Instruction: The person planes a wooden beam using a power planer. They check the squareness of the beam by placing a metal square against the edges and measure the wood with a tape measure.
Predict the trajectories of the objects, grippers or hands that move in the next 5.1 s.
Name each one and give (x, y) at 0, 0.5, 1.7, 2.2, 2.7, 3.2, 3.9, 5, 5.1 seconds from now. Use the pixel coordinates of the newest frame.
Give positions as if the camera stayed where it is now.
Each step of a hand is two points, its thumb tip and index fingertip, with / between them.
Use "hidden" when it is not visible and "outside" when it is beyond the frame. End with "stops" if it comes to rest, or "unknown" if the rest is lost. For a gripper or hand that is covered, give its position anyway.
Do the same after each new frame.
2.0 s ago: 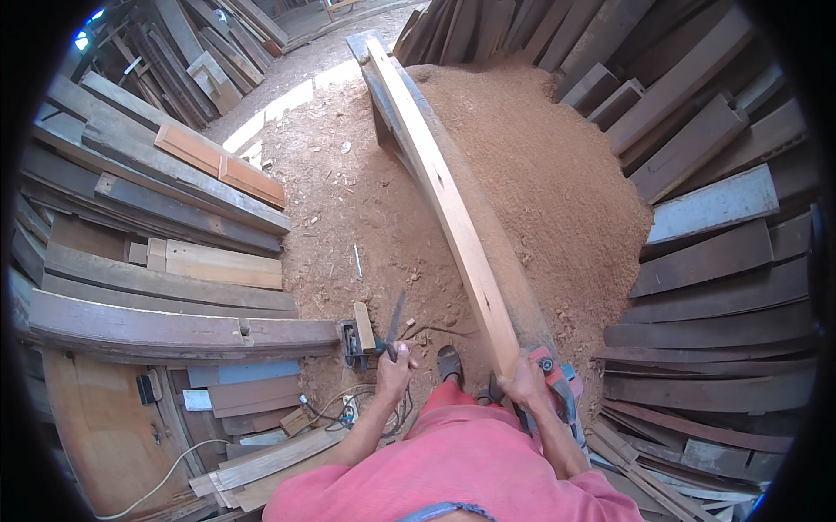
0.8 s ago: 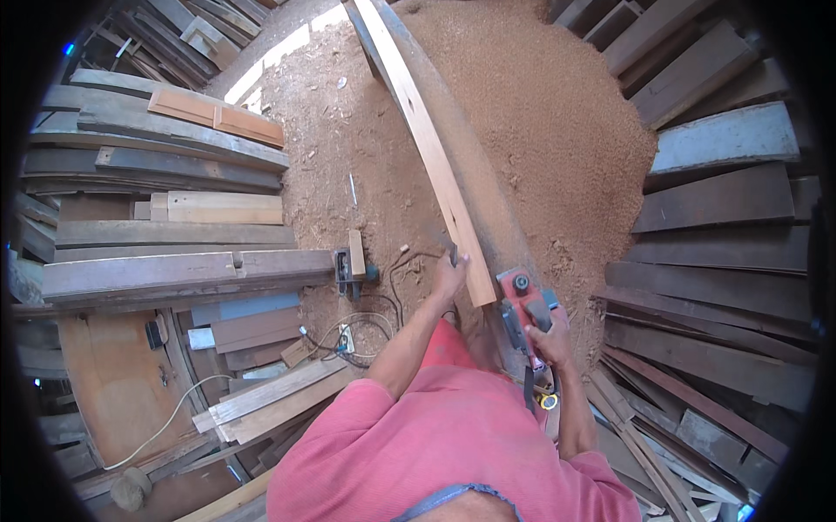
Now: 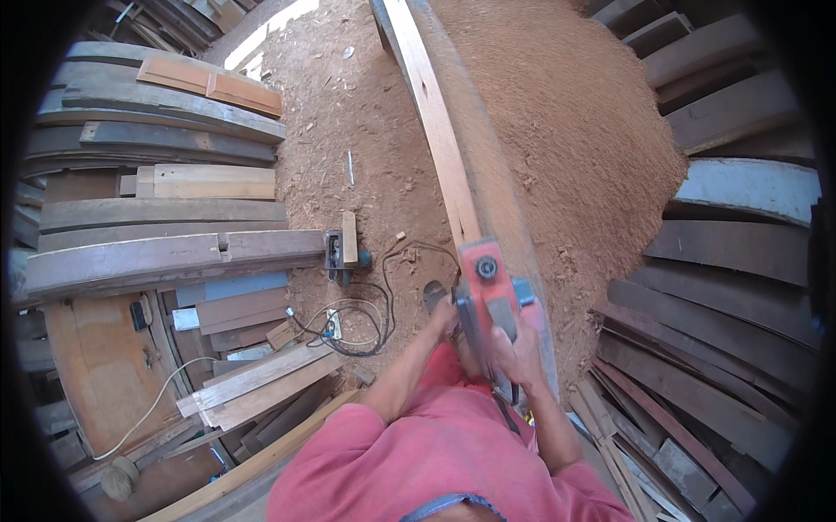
red power planer: (494, 303) (446, 143) (462, 199) (489, 317) (476, 263) (431, 121) (416, 61) (439, 150) (429, 124)
metal try square: (455, 287) (456, 288) (454, 288) (447, 322) (455, 340) (423, 300) (408, 266) (415, 289) (415, 280)
left hand: (463, 289)/(475, 297) (463, 287)/(471, 297) (461, 285)/(472, 292) (460, 329)/(446, 314) (477, 380)/(484, 363) (446, 333)/(448, 316) (427, 285)/(424, 281) (427, 309)/(428, 306) (431, 298)/(431, 295)
right hand: (493, 328)/(501, 317) (445, 114)/(448, 139) (458, 179)/(461, 198) (489, 338)/(488, 337) (472, 285)/(477, 291) (432, 111)/(438, 137) (416, 34)/(421, 56) (444, 142)/(450, 166) (435, 110)/(441, 136)

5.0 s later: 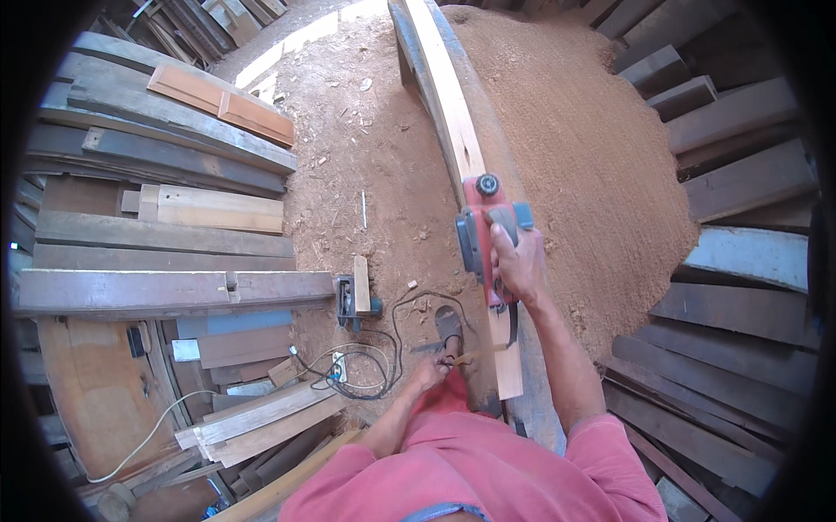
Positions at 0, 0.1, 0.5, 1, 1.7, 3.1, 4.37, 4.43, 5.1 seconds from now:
long pale wooden beam: (464, 144) (464, 144) (464, 144) (464, 144) (464, 144) (464, 144) (464, 144) (464, 144) (492, 161)
red power planer: (492, 239) (483, 207) (457, 104) (488, 220) (519, 371) (564, 418) (540, 440) stops
metal try square: (434, 347) (435, 340) (442, 312) (431, 352) (447, 377) (501, 283) (474, 368) (476, 359) (488, 372)
left hand: (445, 368)/(446, 364) (450, 358)/(450, 354) (456, 323)/(450, 320) (448, 365)/(445, 350) (455, 387)/(434, 371) (473, 292)/(474, 288) (477, 339)/(483, 346) (480, 339)/(489, 345) (512, 385)/(507, 379)
right hand: (494, 226)/(495, 248) (488, 191)/(487, 215) (459, 77)/(457, 92) (482, 197)/(486, 222) (509, 378)/(514, 371) (571, 411)/(558, 409) (520, 387)/(550, 362) (506, 381)/(537, 350) (547, 474)/(623, 399)

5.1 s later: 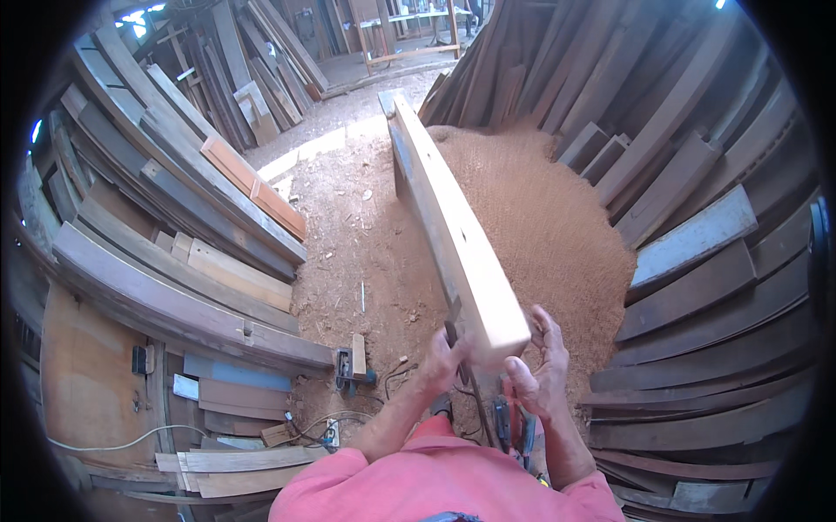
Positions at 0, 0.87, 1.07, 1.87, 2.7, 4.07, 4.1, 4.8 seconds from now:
long pale wooden beam: (448, 215) (449, 147) (452, 147) (442, 182) (428, 156) (492, 148) (494, 150) (433, 205)
metal try square: (453, 329) (308, 238) (293, 219) (446, 150) (430, 128) (337, 233) (340, 229) (430, 304)
left hand: (470, 333)/(469, 339) (303, 274)/(303, 267) (289, 259)/(287, 252) (416, 172)/(418, 171) (410, 141)/(409, 141) (341, 216)/(347, 217) (347, 217)/(352, 218) (440, 298)/(463, 296)
right hand: (501, 362)/(542, 307) (495, 203)/(541, 151) (493, 203)/(544, 150) (444, 304)/(519, 234) (476, 360)/(516, 297) (497, 165)/(577, 139) (498, 169)/(576, 141) (458, 362)/(516, 314)

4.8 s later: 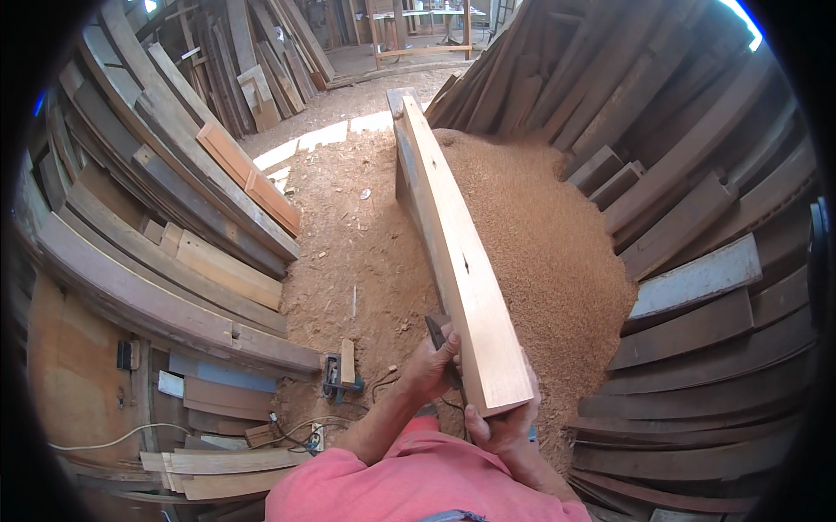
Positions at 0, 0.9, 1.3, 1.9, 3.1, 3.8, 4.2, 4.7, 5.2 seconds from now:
long pale wooden beam: (453, 235) (448, 250) (452, 274) (440, 211) stops
red power planer: (509, 437) (509, 437) (514, 438) (525, 436) (443, 244) (437, 205) (467, 304) (438, 194) (443, 182)
metal try square: (439, 339) (432, 368) (441, 406) (441, 433) (428, 377) (453, 380) (442, 382) (435, 303) (440, 310)
left hand: (452, 336)/(473, 331) (468, 390)/(456, 386) (468, 412)/(456, 401) (457, 467)/(462, 441) (468, 393)/(449, 378) (477, 396)/(459, 375) (474, 408)/(467, 393) (460, 306)/(445, 299) (456, 313)/(445, 307)
right hand: (467, 408)/(532, 368) (469, 415)/(489, 397) (520, 447)/(530, 443) (529, 428)/(519, 435) (449, 231)/(447, 245) (440, 190)/(437, 204) (470, 318)/(471, 330) (437, 171)/(435, 184) (443, 154)/(439, 164)

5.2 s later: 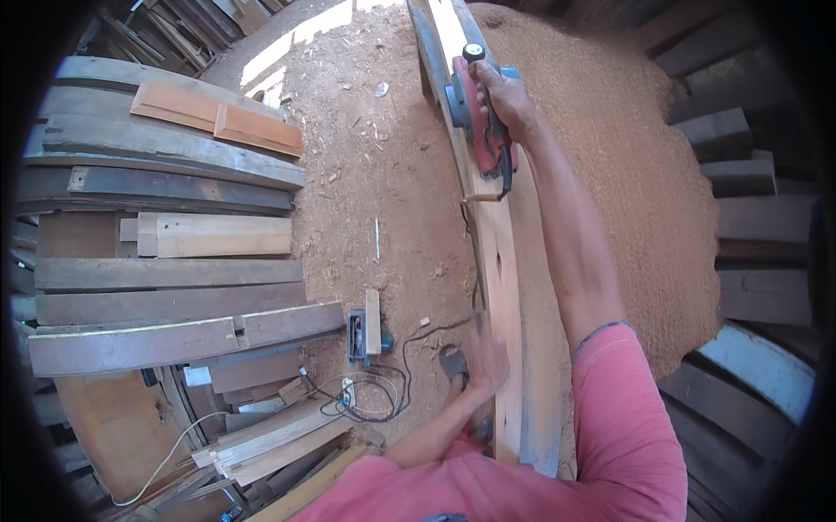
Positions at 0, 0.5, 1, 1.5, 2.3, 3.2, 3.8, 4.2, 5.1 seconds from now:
long pale wooden beam: (491, 222) (491, 222) (491, 222) (491, 222) (502, 299) (486, 341) (481, 303) (470, 256) (492, 382)
red power planer: (481, 114) (514, 383) (484, 185) (569, 417) (541, 459) (537, 476) stops
metal try square: (475, 326) (451, 376) (425, 366) (440, 388) (481, 416) (455, 414) (457, 415) (454, 407) (463, 461)
yellow tape measure: (535, 513) (535, 513) (535, 513) (535, 513) (535, 513) (535, 513) (560, 499) (575, 488) (487, 484)
left hand: (497, 336)/(483, 317) (444, 386)/(452, 391) (434, 369)/(434, 357) (450, 387)/(452, 394) (507, 421)/(502, 400) (476, 419)/(474, 410) (476, 413)/(476, 407) (471, 404)/(467, 396) (480, 465)/(482, 457)
right hand: (479, 70)/(472, 84) (513, 411)/(512, 401) (486, 151)/(480, 161) (579, 407)/(573, 411) (538, 463)/(537, 463) (541, 483)/(552, 469) (536, 485)/(548, 481) (587, 473)/(581, 471) (482, 480)/(489, 450)

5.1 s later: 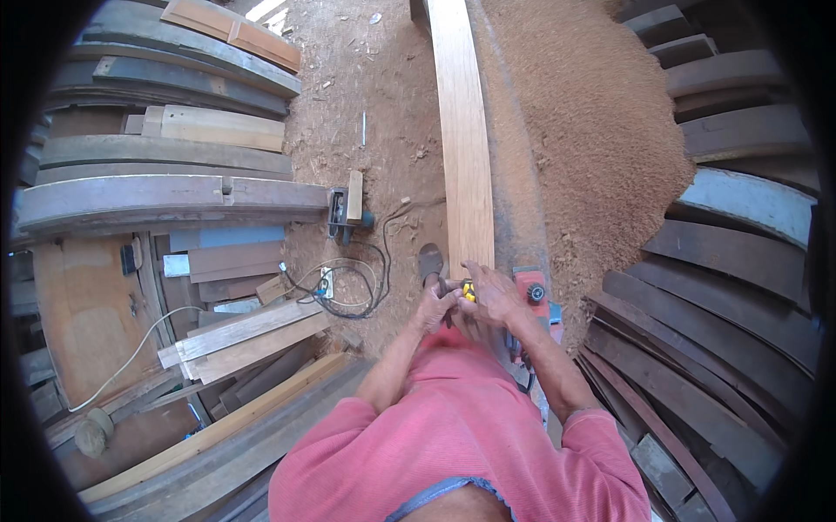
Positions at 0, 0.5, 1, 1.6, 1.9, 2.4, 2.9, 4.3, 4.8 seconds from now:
long pale wooden beam: (465, 130) (467, 150) (467, 150) (467, 150) (467, 150) (467, 150) (465, 103) (468, 63) (490, 15)
metal try square: (441, 287) (434, 251) (433, 251) (433, 272) (438, 274) (438, 271) (438, 266) (459, 261) (467, 204)
yellow tape measure: (469, 291) (544, 245) (547, 237) (540, 262) (540, 266) (540, 268) (573, 351) hidden hidden
left hand: (460, 290)/(462, 287) (449, 246)/(447, 246) (448, 246)/(448, 247) (443, 262)/(451, 265) (450, 263)/(453, 270) (453, 263)/(454, 269) (458, 259)/(449, 269) (487, 275)/(479, 253) (488, 221)/(516, 193)
right hand: (463, 301)/(470, 263) (540, 261)/(532, 239) (541, 259)/(535, 235) (540, 274)/(538, 257) (540, 277)/(537, 259) (542, 279)/(539, 259) (567, 348)/(584, 336) (488, 279)/(519, 273) (482, 326)/(664, 277)

